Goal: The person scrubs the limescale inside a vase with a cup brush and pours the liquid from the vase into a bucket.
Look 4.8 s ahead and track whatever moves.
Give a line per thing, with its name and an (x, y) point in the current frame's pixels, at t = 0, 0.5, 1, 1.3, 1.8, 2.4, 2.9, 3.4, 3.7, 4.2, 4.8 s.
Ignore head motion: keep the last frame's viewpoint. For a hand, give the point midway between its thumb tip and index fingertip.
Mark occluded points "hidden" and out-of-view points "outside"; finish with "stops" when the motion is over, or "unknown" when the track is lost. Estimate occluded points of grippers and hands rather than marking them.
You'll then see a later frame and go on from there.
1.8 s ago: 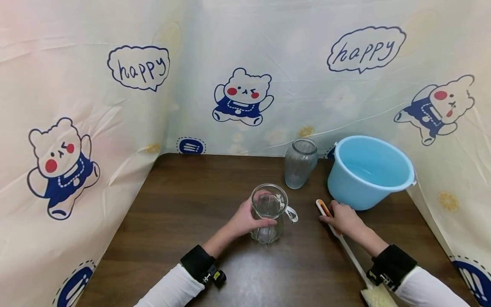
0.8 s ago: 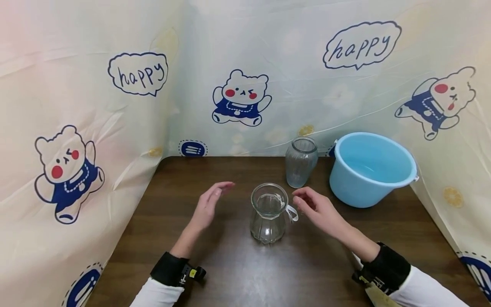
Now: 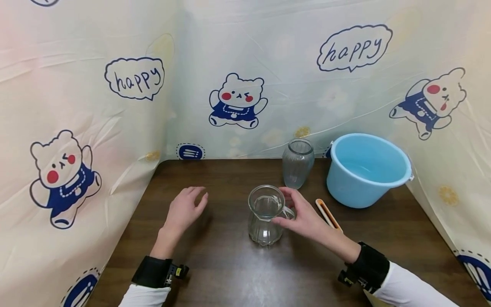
clear glass vase with white ribbon: (265, 217) (265, 217) (265, 216) (270, 216) (317, 197) (409, 162) (412, 143) (421, 142) (418, 143) (418, 140) (413, 141)
right hand: (269, 204) (262, 209) (257, 205) (263, 204) (311, 182) (405, 135) (397, 135) (392, 143) (385, 147) (379, 152) (375, 149)

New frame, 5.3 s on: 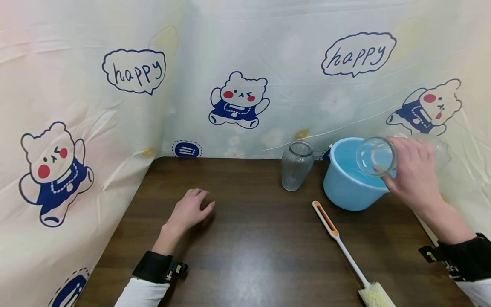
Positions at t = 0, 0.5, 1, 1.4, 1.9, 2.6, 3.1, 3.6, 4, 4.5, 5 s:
clear glass vase with white ribbon: (403, 156) (389, 156) (347, 172) (314, 189) (288, 208) (262, 196) (246, 176) (243, 168) stops
right hand: (376, 152) (375, 149) (340, 163) (307, 179) (281, 197) (253, 184) (239, 163) (236, 155) (236, 155) (244, 158) (256, 176)

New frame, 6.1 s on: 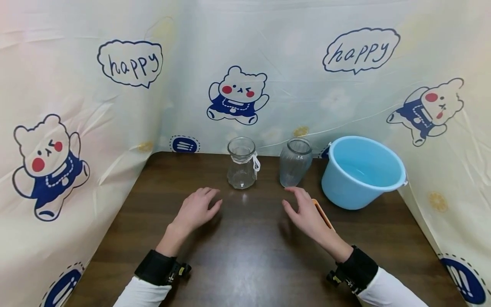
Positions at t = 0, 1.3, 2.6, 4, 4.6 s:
grey ribbed glass vase: (295, 163) (295, 163) (285, 170) (259, 207) (259, 207)
left hand: (214, 197) (288, 150) (279, 157) (254, 202) (253, 202)
right hand: (277, 195) (293, 204) (293, 208) (291, 215) (291, 215)

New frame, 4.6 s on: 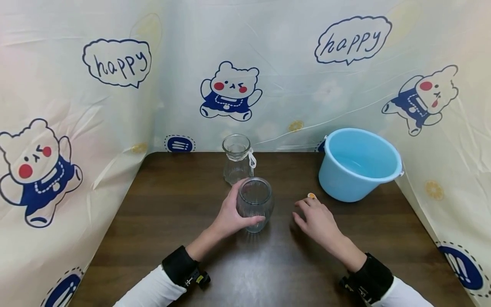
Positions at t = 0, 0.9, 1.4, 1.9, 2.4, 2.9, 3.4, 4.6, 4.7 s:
white and orange cup brush: (312, 197) (312, 197) (312, 197) (312, 197) (337, 237) (335, 236) (323, 227) (305, 139) (296, 145)
left hand: (250, 200) (240, 189) (242, 193) (244, 197) (222, 187) (201, 191) (199, 194) stops
right hand: (288, 211) (290, 212) (293, 210) (312, 207) (318, 222) (315, 221) (301, 203) (310, 114) (299, 119)

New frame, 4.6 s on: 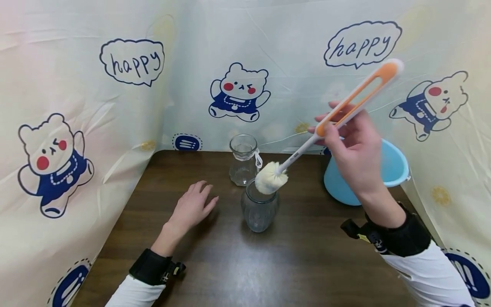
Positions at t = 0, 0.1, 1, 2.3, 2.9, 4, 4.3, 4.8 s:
white and orange cup brush: (315, 138) (305, 144) (273, 179) (261, 181) stops
left hand: (207, 194) (207, 194) (211, 194) (212, 195) (215, 196) (246, 194) (249, 195) (253, 196)
right hand: (320, 114) (309, 119) (263, 165) (271, 179) (279, 183) (282, 166) (271, 153) (248, 141)

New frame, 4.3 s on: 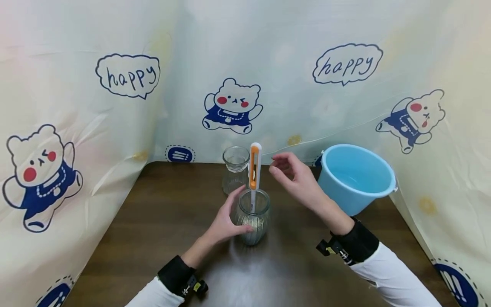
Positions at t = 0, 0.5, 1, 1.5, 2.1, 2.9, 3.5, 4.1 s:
white and orange cup brush: (253, 191) (254, 192) (259, 197) (261, 192) (258, 198) (259, 195) (261, 185) (268, 181)
right hand: (263, 164) (241, 152) (247, 169) (254, 160) (249, 174) (258, 177) (259, 166) (272, 154)

